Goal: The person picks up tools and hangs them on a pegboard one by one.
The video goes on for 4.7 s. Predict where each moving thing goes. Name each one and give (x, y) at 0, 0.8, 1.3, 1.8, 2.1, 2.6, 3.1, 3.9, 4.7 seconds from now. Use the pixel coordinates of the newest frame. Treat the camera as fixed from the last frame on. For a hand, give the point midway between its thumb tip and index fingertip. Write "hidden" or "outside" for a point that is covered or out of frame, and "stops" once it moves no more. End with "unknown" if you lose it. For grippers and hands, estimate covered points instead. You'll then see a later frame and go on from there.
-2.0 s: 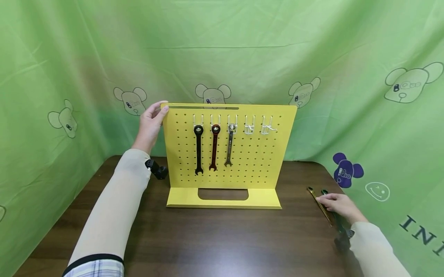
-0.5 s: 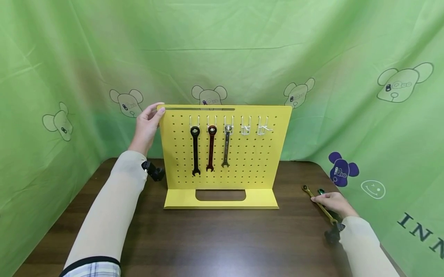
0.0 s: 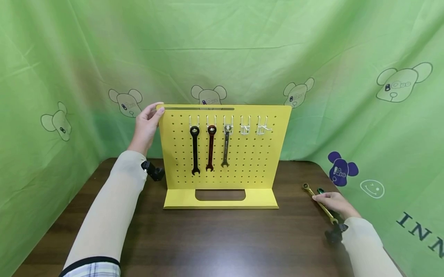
gold combination wrench: (320, 204) (315, 199) (311, 187) (298, 177) (283, 171) (264, 161) (257, 153) (247, 150) (243, 146)
right hand: (327, 198) (322, 194) (317, 183) (305, 173) (291, 166) (273, 156) (266, 148) (258, 146) (260, 148)

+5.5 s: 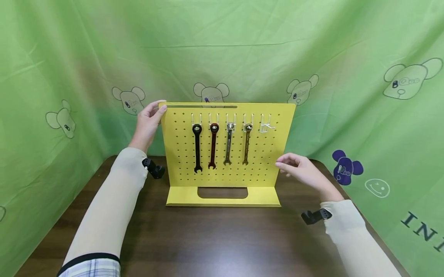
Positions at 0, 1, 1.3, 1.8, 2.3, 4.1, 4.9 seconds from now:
green combination wrench: (334, 209) (334, 209) (334, 209) (334, 209) hidden (331, 205) (312, 173)
right hand: (288, 164) (331, 188) (340, 197) (344, 203) unknown

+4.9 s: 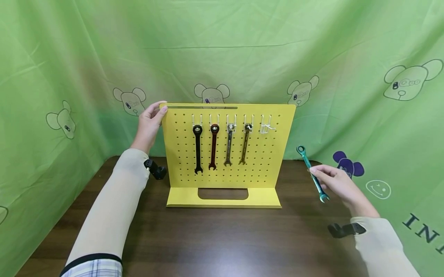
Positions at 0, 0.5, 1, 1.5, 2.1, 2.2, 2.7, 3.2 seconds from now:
green combination wrench: (312, 174) (297, 157) (286, 153) (274, 152) (266, 149) stops
right hand: (322, 172) (307, 157) (296, 152) (284, 152) (276, 150) (277, 150) (282, 149) (287, 155)

